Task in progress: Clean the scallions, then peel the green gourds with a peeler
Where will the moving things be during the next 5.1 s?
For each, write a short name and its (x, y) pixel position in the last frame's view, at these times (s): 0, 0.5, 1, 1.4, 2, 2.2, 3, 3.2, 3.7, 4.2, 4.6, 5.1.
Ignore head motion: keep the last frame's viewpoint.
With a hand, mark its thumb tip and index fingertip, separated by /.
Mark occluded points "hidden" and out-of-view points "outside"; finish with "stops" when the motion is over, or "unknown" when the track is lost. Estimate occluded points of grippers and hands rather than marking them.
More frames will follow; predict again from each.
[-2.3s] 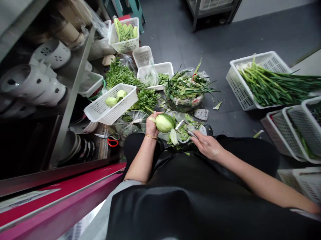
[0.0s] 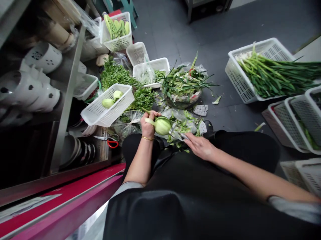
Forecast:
pale green gourd with stem: (162, 125) (161, 123) (162, 122) (162, 124) (161, 122) (158, 121) (167, 122) (165, 127) (165, 124) (163, 124) (167, 126) (169, 132)
metal peeler: (178, 134) (178, 131) (181, 131) (167, 121) (180, 131) (191, 128) (178, 121) (174, 120) (193, 137) (184, 128) (188, 130) (173, 128)
left hand: (152, 110)/(154, 114) (145, 107)/(149, 113) (148, 108)/(151, 115) (151, 110)/(155, 113) (145, 107)/(150, 113) (144, 107)/(149, 113) (154, 109)/(162, 113) (160, 113)/(164, 116) (157, 112)/(162, 116) (155, 112)/(160, 115) (161, 116)/(167, 116) (167, 118)/(170, 119)
right hand: (186, 141)/(184, 139) (185, 140)/(185, 140) (186, 138)/(184, 133) (177, 131)/(177, 129) (187, 138)/(184, 134) (197, 136)/(193, 136) unknown

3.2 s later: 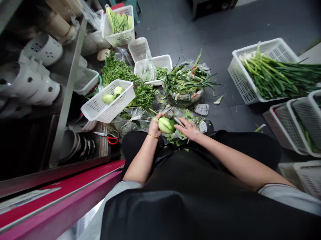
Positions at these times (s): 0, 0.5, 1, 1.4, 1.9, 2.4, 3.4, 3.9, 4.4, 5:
metal peeler: (176, 119) (194, 137) (185, 127) (189, 130) (175, 127) (180, 126) (172, 127) (189, 143) (176, 130) (191, 141)
left hand: (162, 111)/(166, 115) (159, 110)/(164, 114) (157, 110)/(162, 114) (163, 114)/(169, 115) (169, 117)/(172, 117) (163, 112)/(165, 119) (156, 110)/(159, 120) (147, 108)/(152, 119) (154, 109)/(156, 119) (145, 107)/(150, 118)
right hand: (176, 126)/(176, 119) (196, 143)/(194, 137) (194, 138)/(191, 132) (194, 139)/(190, 133) (181, 135)/(181, 131) (191, 137)/(188, 133) (185, 138)/(185, 137) (190, 142)/(190, 142) (185, 138)/(187, 137) (195, 143)/(196, 144)

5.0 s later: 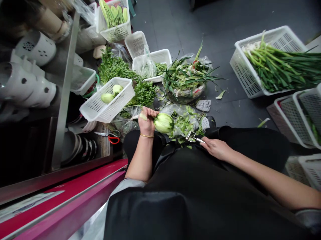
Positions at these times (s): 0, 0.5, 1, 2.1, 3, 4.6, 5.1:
metal peeler: (194, 138) (194, 132) (176, 117) (196, 124) (178, 128) hidden (184, 125)
left hand: (145, 105)/(150, 116) (141, 103)/(146, 114) (164, 113)/(166, 114) (154, 109)/(159, 110) (156, 111)/(159, 112) (153, 110)/(159, 110) (158, 110)/(159, 110)
right hand: (198, 140)/(200, 140) (196, 134)/(196, 135) (175, 122)/(176, 117) (196, 134)/(195, 131) (190, 137)/(190, 134) unknown

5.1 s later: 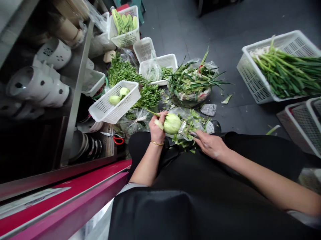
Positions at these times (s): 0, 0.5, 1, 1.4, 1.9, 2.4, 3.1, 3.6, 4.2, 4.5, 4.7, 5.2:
pale green gourd with stem: (172, 123) (170, 124) (169, 126) (165, 126) (164, 122) (163, 116) (152, 102) (147, 96) (153, 106) (155, 114) (151, 117) (152, 115)
metal peeler: (188, 130) (193, 136) (185, 136) (194, 124) (201, 137) (192, 126) (199, 102) (193, 108) (183, 118) (169, 110) (184, 131) (160, 121)
left hand: (163, 114)/(164, 114) (161, 113)/(162, 115) (161, 112)/(161, 117) (154, 111)/(159, 115) (149, 109)/(154, 112) (148, 99)/(154, 104) unknown
right hand: (196, 140)/(197, 138) (200, 143)/(201, 141) (192, 140)/(193, 136) (202, 134)/(200, 131) (206, 143)/(204, 140) (202, 135)/(200, 133) (200, 105)/(200, 108) unknown

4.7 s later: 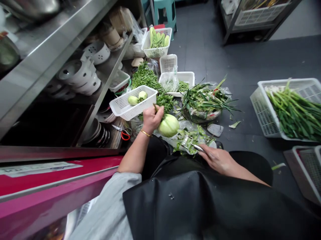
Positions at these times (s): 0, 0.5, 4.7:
pale green gourd with stem: (168, 125) (166, 121) (124, 105)
metal peeler: (191, 144) (175, 131) (205, 120)
left hand: (164, 106)/(160, 117) (160, 109)/(157, 114) (186, 118)/(187, 118)
right hand: (199, 152)/(196, 147) (185, 142)/(184, 132) (203, 128)/(201, 126)

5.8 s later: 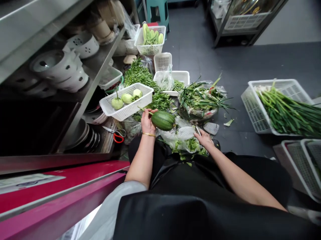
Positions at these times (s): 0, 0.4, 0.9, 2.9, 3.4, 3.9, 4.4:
metal peeler: (201, 125) (193, 120) (179, 125) (177, 122) (182, 122) (190, 136) (186, 135)
dark green gourd with stem: (163, 120) (180, 128) (175, 133) hidden (170, 126) (166, 122) (166, 121)
left hand: (145, 107)/(151, 111) (169, 115)/(175, 117) (172, 117)/(175, 119) unknown

